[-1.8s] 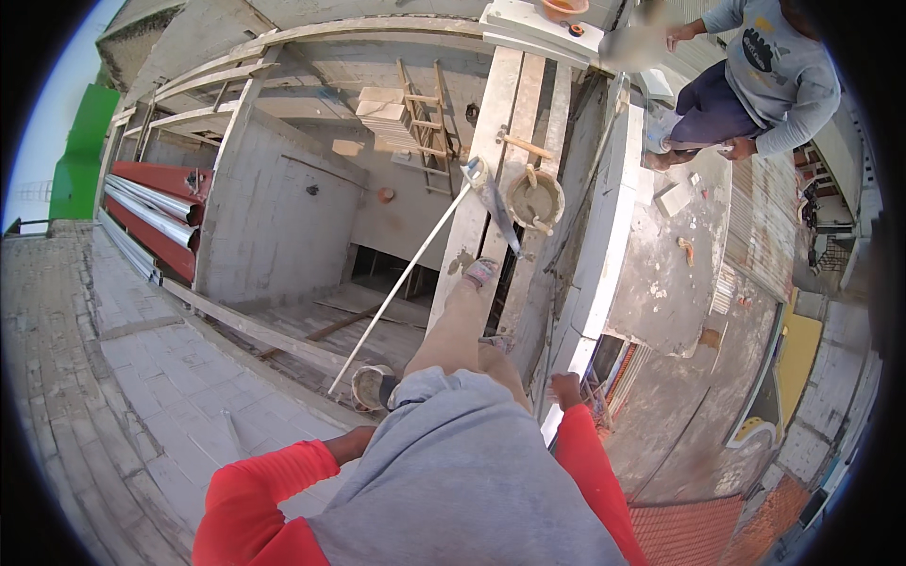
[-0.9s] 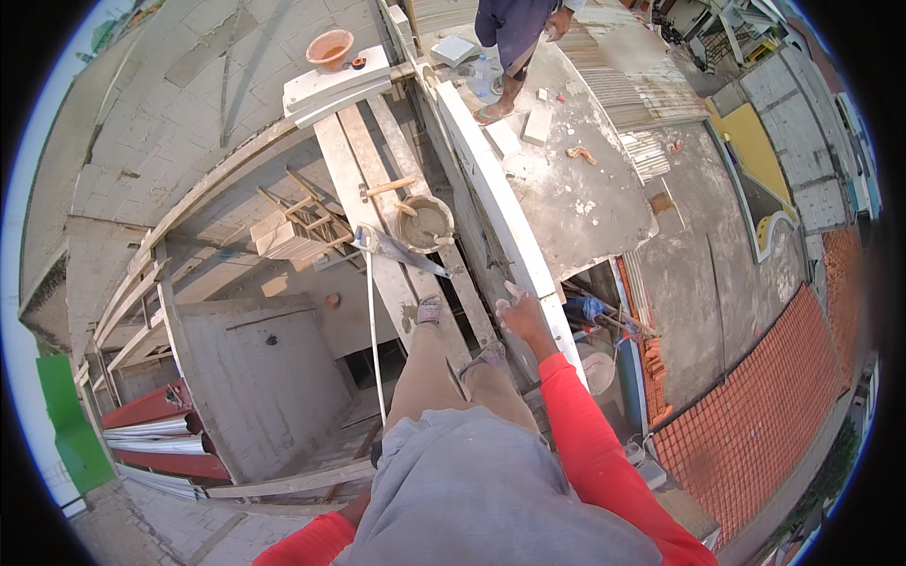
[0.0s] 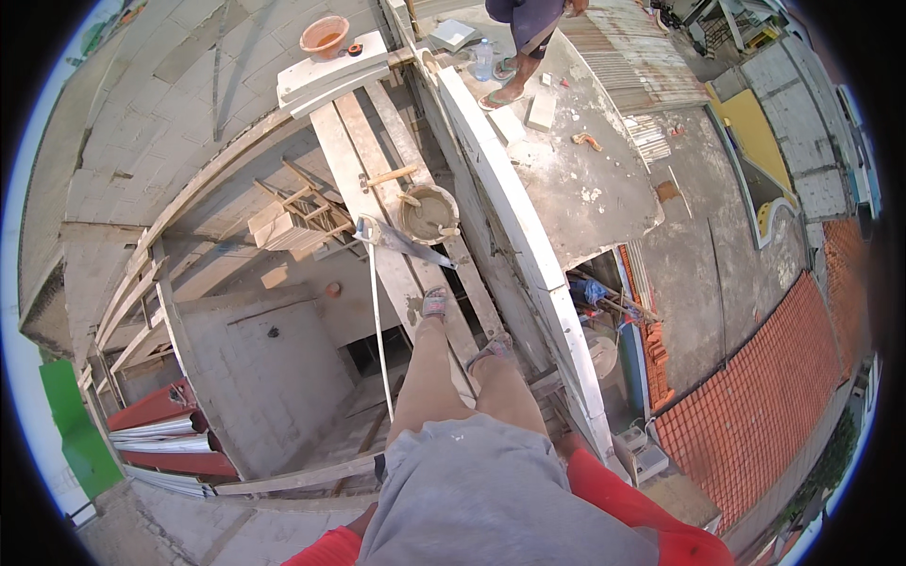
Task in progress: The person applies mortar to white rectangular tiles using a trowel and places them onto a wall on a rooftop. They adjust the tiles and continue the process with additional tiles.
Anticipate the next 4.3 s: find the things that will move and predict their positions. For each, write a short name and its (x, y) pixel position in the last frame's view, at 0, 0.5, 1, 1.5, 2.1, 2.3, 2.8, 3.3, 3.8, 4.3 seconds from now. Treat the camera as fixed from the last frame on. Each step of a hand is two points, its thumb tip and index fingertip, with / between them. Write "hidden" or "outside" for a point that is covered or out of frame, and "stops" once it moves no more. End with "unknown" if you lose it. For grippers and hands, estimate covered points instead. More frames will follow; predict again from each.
left hand: (399, 485)/(400, 481) (385, 461)/(387, 458) (383, 452)/(385, 449) (378, 439)/(379, 439) (373, 360)/(366, 362) (413, 340)/(408, 340) (421, 344)/(420, 350) (412, 361)/(407, 361) (400, 359)/(398, 359) (422, 335)/(406, 333)
right hand: (557, 442)/(564, 442) (547, 394)/(557, 386) (544, 419)/(549, 421) (541, 403)/(543, 404) (539, 422)/(542, 422) (541, 425)/(543, 424) (567, 428)/(568, 427) (562, 417)/(563, 414) (529, 436)/(532, 437) (467, 285)/(477, 280)

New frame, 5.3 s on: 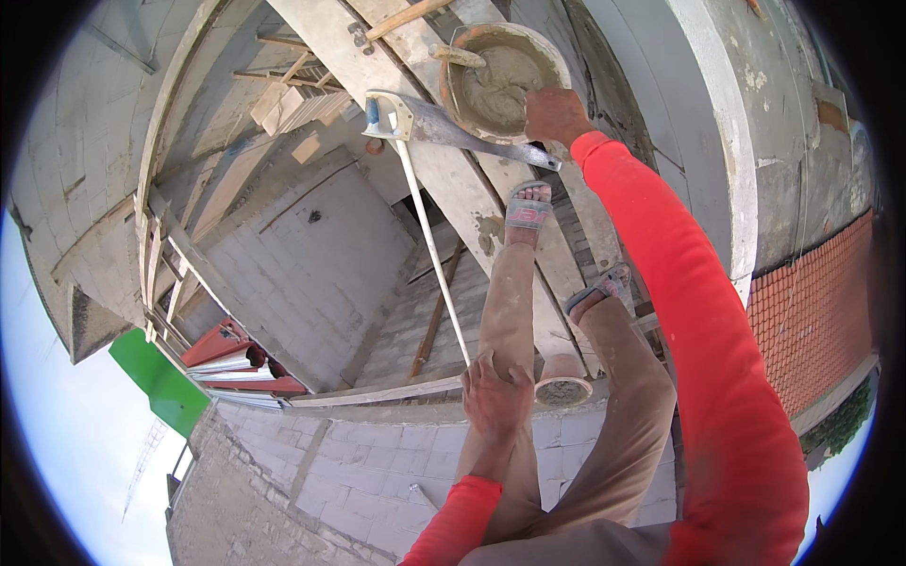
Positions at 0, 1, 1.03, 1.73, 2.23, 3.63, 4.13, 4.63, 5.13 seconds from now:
mortar trowel with pale handle: (515, 105) (675, 363) (677, 370) (707, 421) (702, 424) (548, 137) (516, 111) (596, 212) (707, 396)
left hand: (510, 370)/(488, 352) (478, 312)/(443, 303) (483, 310)/(449, 300) (513, 265)/(483, 249) (503, 257)/(478, 233) (518, 351)/(495, 334) (529, 361)/(506, 344) (521, 340)/(487, 325) (523, 295)/(493, 274)
right hand: (536, 125)/(538, 112) (659, 401)/(659, 398) (660, 404)/(659, 403) (714, 401)/(710, 396) (713, 399)/(704, 397) (560, 201)/(561, 187) (540, 136)/(545, 125) (606, 285)/(605, 261) (688, 393)/(684, 390)

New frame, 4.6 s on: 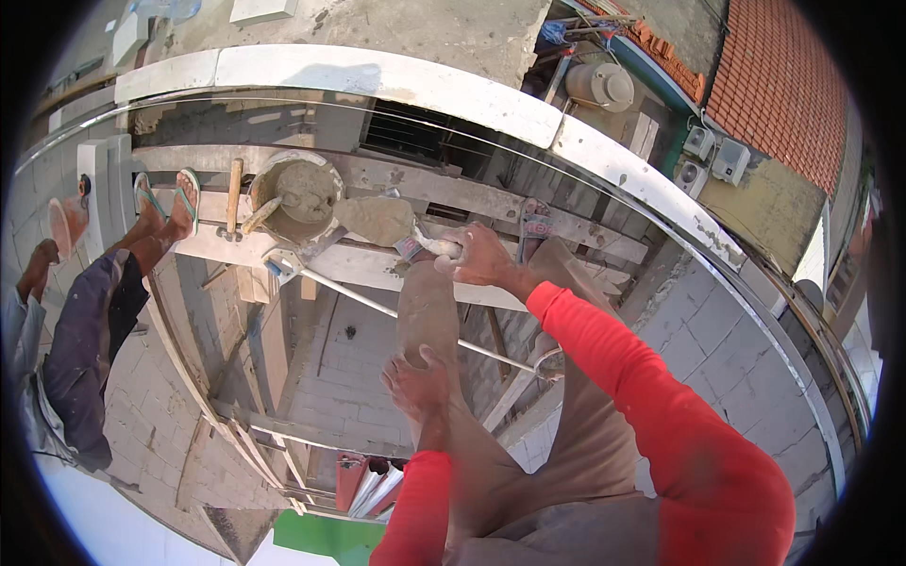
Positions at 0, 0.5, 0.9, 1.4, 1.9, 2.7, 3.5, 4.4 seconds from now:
mortar trowel with pale handle: (394, 226) (689, 245) (713, 238) (644, 211) (315, 204) (317, 224) (671, 239) (695, 235)
left hand: (425, 352)/(400, 356) (396, 324)/(368, 326) (403, 327)/(374, 326) (410, 335)/(384, 337) (428, 355)/(408, 357) (437, 353)/(415, 357) (408, 333)/(380, 339) (412, 336)/(388, 343)
right hand: (446, 266)/(442, 245) (654, 264)/(646, 265) (688, 214)/(682, 215) (594, 226)/(591, 228) (352, 219)/(351, 215) (371, 247)/(368, 228) (676, 295)/(683, 282) (699, 283)/(708, 268)

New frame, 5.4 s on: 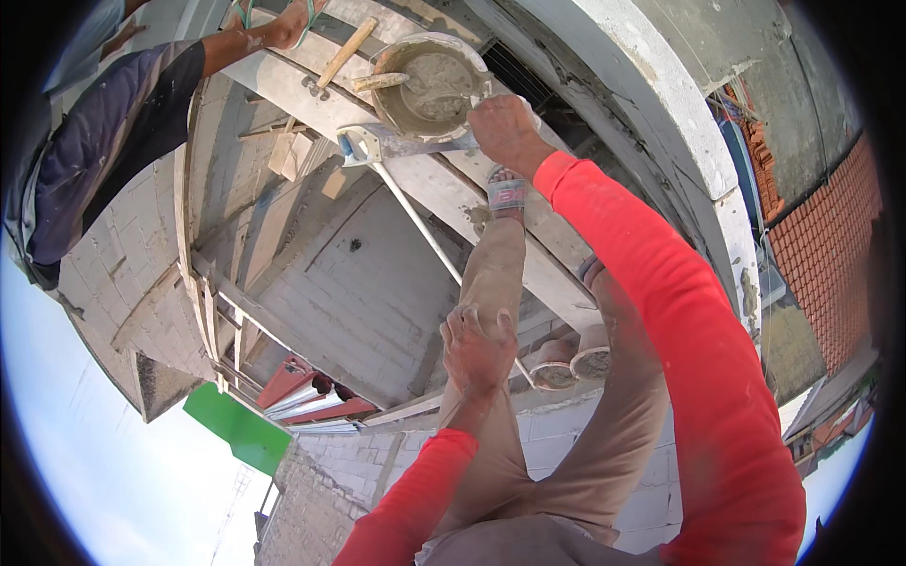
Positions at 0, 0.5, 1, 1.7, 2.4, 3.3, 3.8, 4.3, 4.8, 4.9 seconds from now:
mortar trowel with pale handle: (453, 108) (443, 113) (510, 157) (687, 414) (731, 415) (783, 472) (769, 433) (773, 444) (762, 424) (762, 428)
left hand: (503, 316)/(474, 308) (509, 317)/(479, 314) (499, 305)/(464, 300) (487, 240)/(452, 223) (519, 235)/(493, 211) (443, 271)/(418, 253) (377, 311)/(357, 305) (389, 315)/(372, 309) (387, 324)/(375, 322) (385, 321)/(370, 322)
right hand: (486, 134)/(485, 129) (473, 124)/(480, 117) (535, 221)/(540, 201) (656, 424)/(657, 423) (701, 418)/(695, 419) (762, 494)/(768, 490) (757, 448)/(761, 444) (762, 473)/(766, 464) (761, 446)/(763, 436) (762, 454)/(765, 445)

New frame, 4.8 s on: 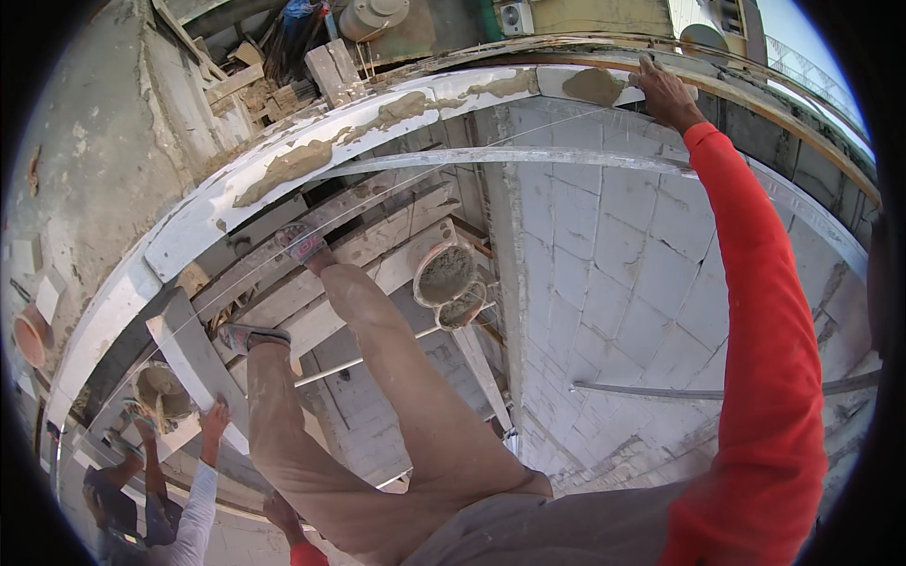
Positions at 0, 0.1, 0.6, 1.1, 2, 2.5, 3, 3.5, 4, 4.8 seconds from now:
mortar trowel with pale handle: (603, 86) (610, 88) (618, 77) (612, 60) (169, 387) (158, 376) (155, 384) (151, 394) stops
long white rectangular block: (198, 368) (198, 368) (198, 368) (198, 368) (198, 368) (208, 372) (216, 361) (232, 391) (249, 477) (134, 282)
left hand: (274, 490)/(279, 489) (276, 488)/(282, 490) (278, 481)/(284, 484) (291, 485)/(291, 485) (278, 405)/(279, 400) (225, 370)/(196, 384) (230, 373)/(203, 374) (256, 435)/(232, 430) (302, 554)/(267, 551) unknown
right hand: (652, 89)/(638, 80) (666, 92)/(654, 83) (677, 86)/(672, 80) (687, 69)/(666, 55) (192, 387)/(184, 376) (176, 377)/(169, 365) (161, 389)/(159, 378) (267, 371)/(275, 360) (204, 447)/(201, 410) (438, 423)/(441, 418)

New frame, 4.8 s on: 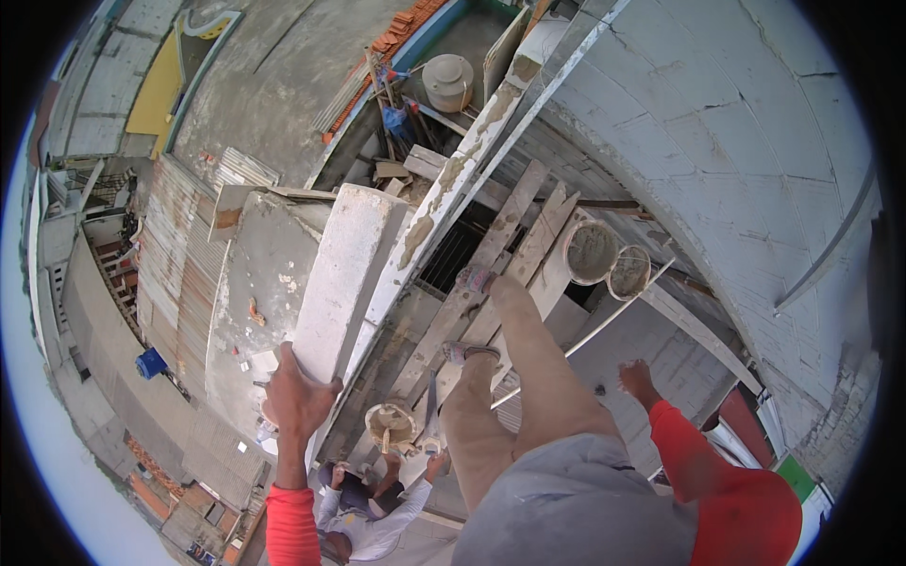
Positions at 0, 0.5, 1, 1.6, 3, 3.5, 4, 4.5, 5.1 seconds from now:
long white rectangular block: (337, 297) (420, 190) (433, 176) (447, 157) (444, 173) (454, 166) stops
left hand: (335, 383)/(295, 351) (418, 223)/(388, 192) (444, 197)/(415, 171) (461, 175)/(432, 150) (466, 160)/(438, 142) (439, 193)/(429, 167) stops
right hand: (618, 382)/(620, 376) (604, 421)/(600, 425) (571, 441)/(566, 445) (565, 441)/(557, 448) (583, 403)/(576, 411) (586, 382)/(582, 385) (538, 263)/(539, 261) (470, 112)/(475, 107) (472, 111)/(476, 105)

